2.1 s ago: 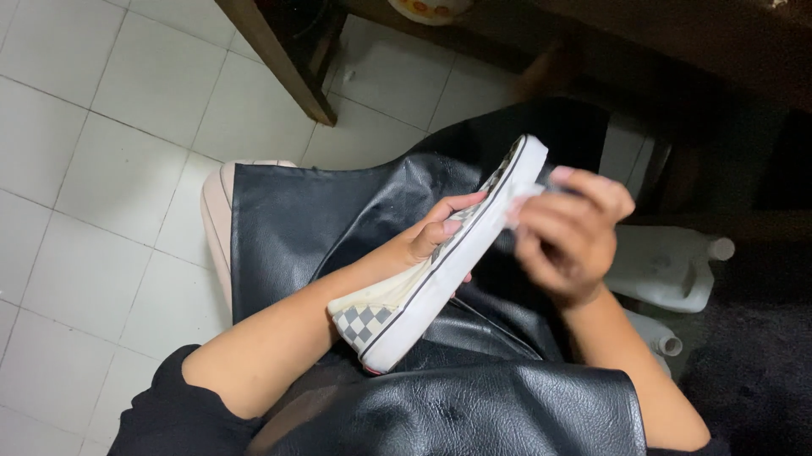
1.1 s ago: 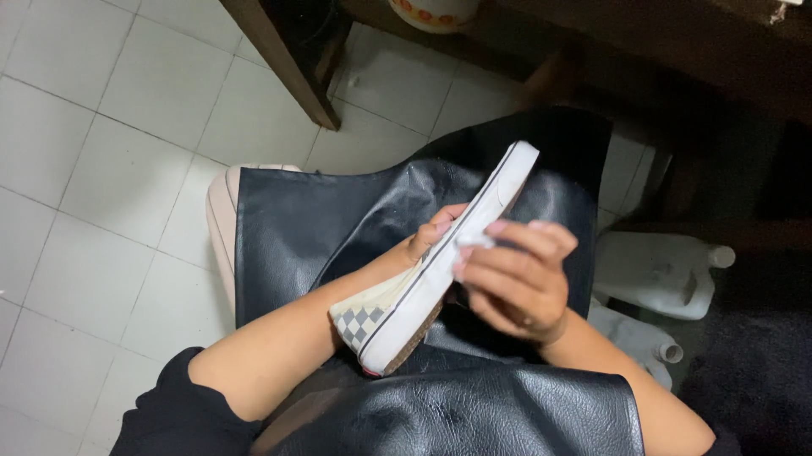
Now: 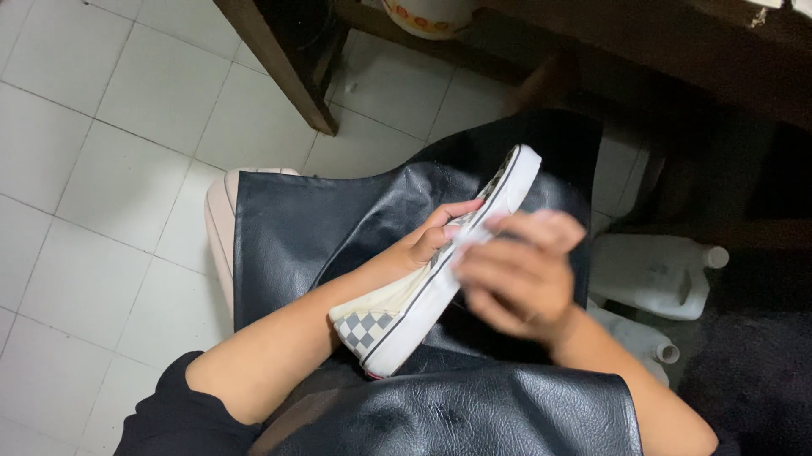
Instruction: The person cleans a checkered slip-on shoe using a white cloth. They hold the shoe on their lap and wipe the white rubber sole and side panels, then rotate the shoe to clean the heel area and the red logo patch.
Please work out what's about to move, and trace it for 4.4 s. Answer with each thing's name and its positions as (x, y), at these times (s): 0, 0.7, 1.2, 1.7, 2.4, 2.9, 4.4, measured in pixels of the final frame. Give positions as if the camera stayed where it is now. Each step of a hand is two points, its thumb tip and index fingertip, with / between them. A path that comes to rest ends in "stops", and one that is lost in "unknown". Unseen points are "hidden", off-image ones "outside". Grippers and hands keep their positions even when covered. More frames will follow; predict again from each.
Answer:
small white cloth: (471, 238) (510, 213) (475, 254) (477, 255) (452, 266) (493, 226) (473, 247)
right hand: (466, 286)/(457, 274) (501, 248)/(498, 234) (470, 289)/(462, 284) (478, 287)/(464, 284) (453, 308)/(445, 303) (484, 260)/(481, 250) (469, 292)/(462, 282)

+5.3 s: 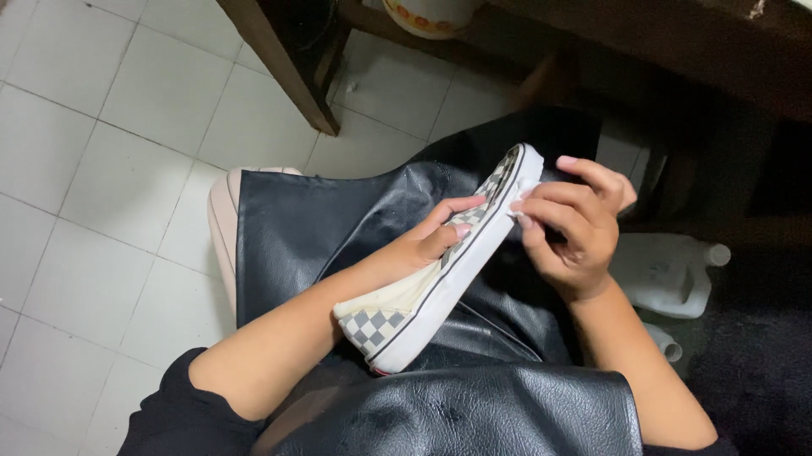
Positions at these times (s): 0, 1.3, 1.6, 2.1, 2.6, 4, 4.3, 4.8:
small white cloth: (523, 200) (505, 203) (528, 178) (474, 243) (475, 240) (482, 235) (510, 206) (490, 228)
right hand: (522, 215)/(519, 207) (507, 227)/(505, 226) (530, 197)/(525, 196) (468, 284)/(466, 276) (472, 283)/(469, 268) (475, 279)/(467, 265) (506, 232)/(502, 221) (484, 267)/(478, 255)

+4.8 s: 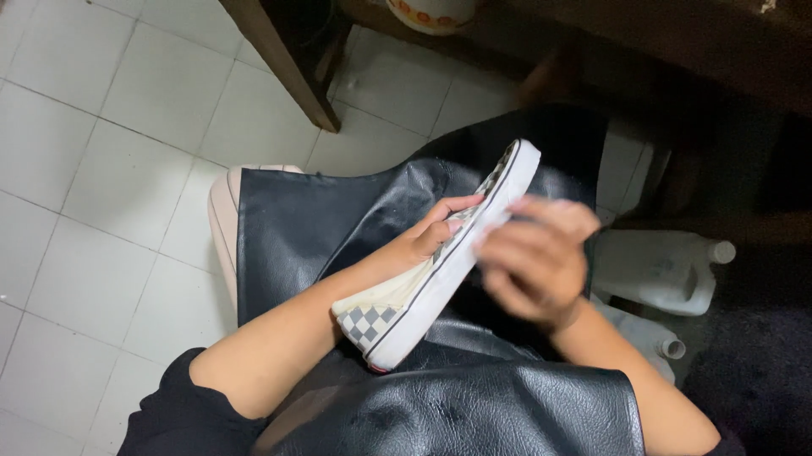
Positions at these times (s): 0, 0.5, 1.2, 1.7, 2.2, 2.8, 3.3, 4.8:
checkered slip-on shoe: (436, 269) (445, 265) (455, 269) (457, 273) (461, 274) (488, 249) (487, 242) (473, 251)
small white cloth: (491, 224) (575, 171) (552, 215) (537, 228) (568, 211) (650, 209) (633, 235) (563, 230)
left hand: (460, 219)/(477, 201) (452, 229)/(489, 200) (462, 240)/(504, 210) (471, 249)/(507, 217) (487, 258)/(510, 220) (475, 258)/(526, 196) (477, 236)/(524, 179) (480, 214)/(515, 188)
right hand: (485, 264)/(479, 252) (575, 188)/(573, 179) (542, 236)/(546, 231) (532, 255)/(529, 250) (557, 236)/(553, 230) (673, 225)/(659, 223) (668, 220)/(646, 219) (576, 228)/(534, 220)

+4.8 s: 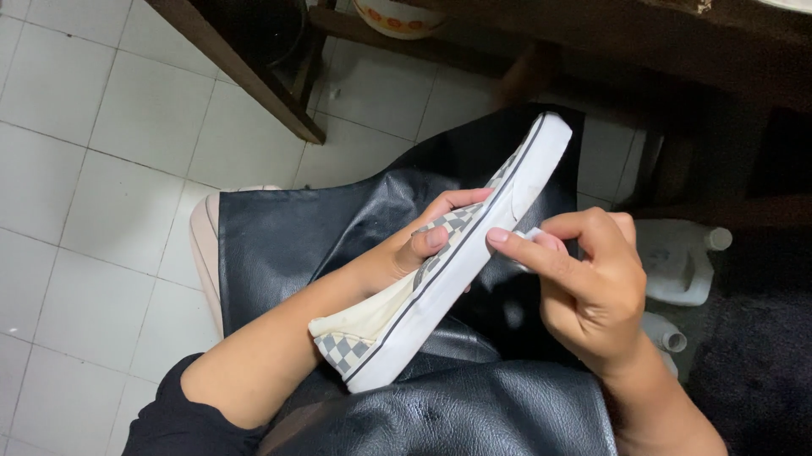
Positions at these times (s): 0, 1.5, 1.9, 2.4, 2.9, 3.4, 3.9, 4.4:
checkered slip-on shoe: (447, 266) (451, 267) (457, 271) (460, 273) (461, 275) (447, 281) (437, 266) (427, 265)
small white cloth: (532, 241) (566, 268) (547, 294) (538, 297) (576, 245) (542, 223) (517, 186) (441, 286)
left hand: (444, 231)/(488, 196) (443, 250)/(495, 198) (446, 261)/(498, 204) (452, 262)/(504, 206) (453, 264)/(507, 211) (459, 242)/(503, 214) (453, 216)/(478, 192) (449, 203)/(473, 197)
right hand: (545, 238)/(501, 232) (584, 245)/(570, 242) (578, 271)/(599, 255) (579, 302)/(570, 277) (585, 250)/(630, 204) (565, 214)/(561, 218) (520, 196)/(517, 187) (451, 294)/(446, 292)

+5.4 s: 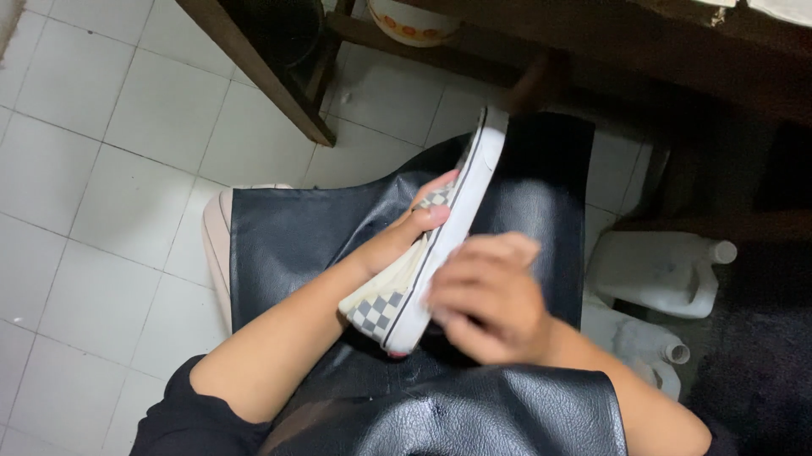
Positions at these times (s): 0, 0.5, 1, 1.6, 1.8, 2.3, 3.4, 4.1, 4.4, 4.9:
checkered slip-on shoe: (433, 250) (429, 256) (430, 241) (482, 233) (483, 201) (430, 193) (459, 181) (481, 178) (475, 175) (468, 179)
small white cloth: (429, 301) (439, 281) (416, 316) (579, 179) (581, 170) (520, 222) (492, 236) (442, 217) (456, 216) (443, 217)
left hand: (442, 205)/(454, 174) (444, 210)/(448, 191) (445, 192)/(443, 168) (492, 147)/(539, 177) (380, 143)/(478, 151) (357, 218)/(398, 76) (455, 248)/(450, 107) (481, 247)/(488, 118) (481, 241)/(479, 109) (471, 236)/(473, 115)
right hand: (431, 310)/(425, 306) (449, 287)/(439, 283) (428, 330)/(413, 321) (588, 187)/(587, 183) (589, 177)/(587, 174) (533, 233)/(530, 226) (504, 243)/(495, 234) (469, 242)/(450, 215) (480, 233)/(464, 211) (468, 232)/(453, 210)

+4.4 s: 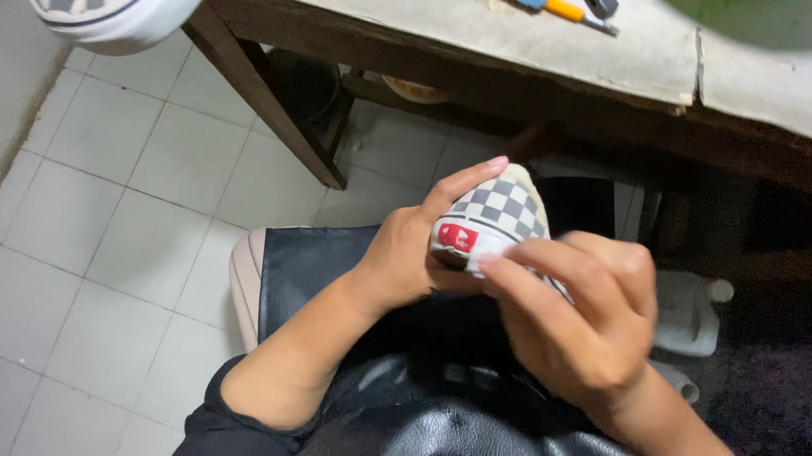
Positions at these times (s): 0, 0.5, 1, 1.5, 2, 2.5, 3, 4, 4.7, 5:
checkered slip-on shoe: (491, 224) (484, 228) (469, 216) (459, 218) (469, 241) (466, 240) (473, 259) (454, 237) (463, 240) (453, 225)
small white cloth: (481, 262) (470, 263) (468, 249) (468, 250) (511, 295) (503, 293) (506, 305) (503, 280) (517, 296) (489, 265)
left hand: (498, 283)/(492, 168) (489, 278)/(487, 173) (480, 278)/(467, 160) (473, 283)/(454, 164) (470, 301)/(453, 173) (470, 303)/(449, 175) (473, 325)/(466, 197) (454, 292)/(437, 168) (456, 303)/(443, 171) (457, 293)/(439, 163)
right hand: (503, 277)/(487, 258) (492, 277)/(478, 258) (487, 260)/(474, 242) (487, 259)/(475, 240) (520, 304)/(520, 289) (510, 299)/(513, 282) (515, 310)/(513, 295) (509, 282)/(510, 272) (523, 306)/(522, 290) (504, 278)/(495, 259)

